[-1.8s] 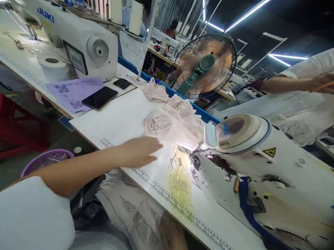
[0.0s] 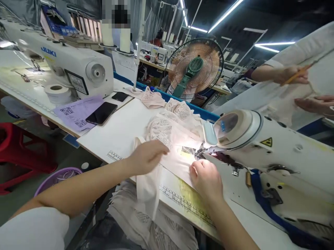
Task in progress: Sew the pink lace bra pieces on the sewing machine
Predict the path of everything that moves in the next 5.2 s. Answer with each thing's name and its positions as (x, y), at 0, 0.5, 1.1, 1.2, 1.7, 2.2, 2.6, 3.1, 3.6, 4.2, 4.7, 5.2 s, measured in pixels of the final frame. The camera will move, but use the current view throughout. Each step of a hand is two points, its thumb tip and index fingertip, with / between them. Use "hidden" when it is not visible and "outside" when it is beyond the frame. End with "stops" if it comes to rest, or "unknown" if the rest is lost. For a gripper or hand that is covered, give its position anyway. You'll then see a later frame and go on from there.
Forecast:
pink lace bra piece: (159, 149) (158, 150) (156, 145) (157, 145) (156, 143) (155, 141) (159, 140) (164, 137) (167, 136) (166, 136) (154, 148) (158, 158)
left hand: (160, 154)/(168, 154) (192, 177)/(188, 165) (196, 169)/(188, 159) (196, 169)/(188, 158) (196, 171)/(189, 160) (197, 164)/(190, 157) (186, 165)/(186, 166) (191, 163)/(190, 163) (190, 156)/(190, 157) (185, 150)/(186, 150) (140, 168)/(151, 147) (160, 132)/(158, 133)
right hand: (192, 166)/(191, 170) (196, 196)/(192, 185) (191, 192)/(187, 181) (191, 191)/(188, 180) (192, 193)/(188, 181) (189, 187)/(187, 176) (187, 181)/(185, 168) (192, 187)/(188, 176) (194, 187)/(189, 176) (167, 189)/(169, 180) (189, 197)/(179, 184) (218, 171)/(210, 169)

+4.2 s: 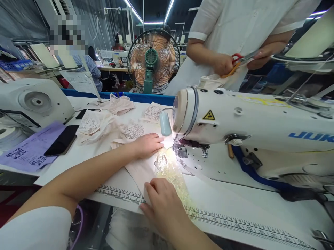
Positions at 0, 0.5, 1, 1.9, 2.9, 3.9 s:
pink lace bra piece: (135, 142) (126, 160) (135, 167) (134, 155) (126, 153) (127, 151)
left hand: (159, 149)/(162, 147) (112, 189)/(122, 159) (126, 141)/(126, 142) (168, 140)/(167, 141) (168, 162)/(165, 161) (171, 159)/(169, 158)
right hand: (146, 201)/(146, 189) (156, 207)/(143, 196) (187, 162)/(184, 160) (163, 172)/(162, 163) (171, 185)/(171, 174) (173, 180)/(174, 170)

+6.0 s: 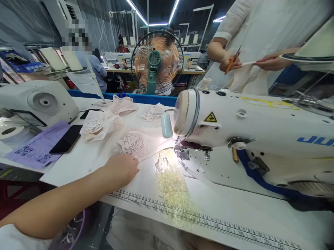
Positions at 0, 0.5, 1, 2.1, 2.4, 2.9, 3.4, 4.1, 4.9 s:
pink lace bra piece: (135, 144) (138, 130) stops
pink lace bra piece: hidden hidden (171, 234) (130, 157) (127, 156) (127, 157) (130, 156) (132, 151) (134, 147)
left hand: (137, 167)/(133, 166) (139, 236)/(148, 225) unknown

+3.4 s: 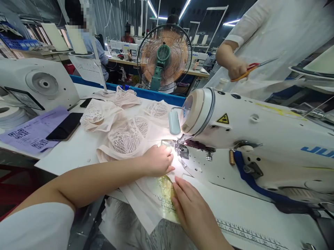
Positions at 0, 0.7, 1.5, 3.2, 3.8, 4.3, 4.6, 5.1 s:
pink lace bra piece: (130, 149) (134, 144) (138, 140) (136, 160) (131, 147) (132, 147) (132, 148) (134, 145)
left hand: (174, 169)/(168, 159) (168, 158)/(167, 158) (164, 153)/(169, 154) (175, 141)/(173, 141) (165, 160)/(169, 158) (170, 157)/(171, 155) (172, 157)/(173, 153) (172, 153)/(171, 150)
right hand: (175, 195)/(171, 183) (171, 180)/(167, 168) (177, 192)/(172, 179) (166, 173)/(167, 169) (168, 174)/(165, 163) (172, 182)/(173, 169) (174, 178)/(174, 168) (174, 174)/(174, 164)

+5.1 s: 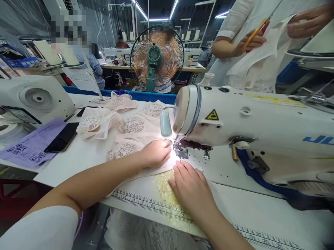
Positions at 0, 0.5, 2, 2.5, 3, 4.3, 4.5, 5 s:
pink lace bra piece: (129, 151) (129, 152) (131, 133) stops
pink lace bra piece: hidden hidden outside (139, 202) (129, 157) (130, 147) (130, 145) (130, 144)
left hand: (170, 155)/(169, 152) (165, 167)/(172, 165) outside/(146, 246) (102, 195)/(118, 193) unknown

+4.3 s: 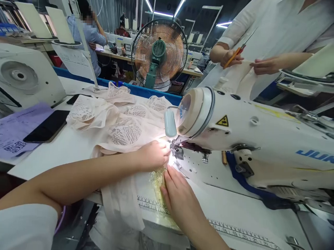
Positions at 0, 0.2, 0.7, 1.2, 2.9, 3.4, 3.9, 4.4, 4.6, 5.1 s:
pink lace bra piece: (126, 144) (126, 142) (127, 140) (130, 136) (124, 168) (126, 167) (126, 168) (127, 166) (129, 166) (130, 164)
right hand: (164, 186)/(163, 172) (162, 183)/(161, 169) (162, 183)/(160, 170) (162, 181)/(159, 170) (158, 172)/(156, 175) (155, 172)/(154, 170) (164, 195)/(161, 180) (159, 199)/(163, 194) (159, 197)/(162, 182) (161, 193)/(163, 179)

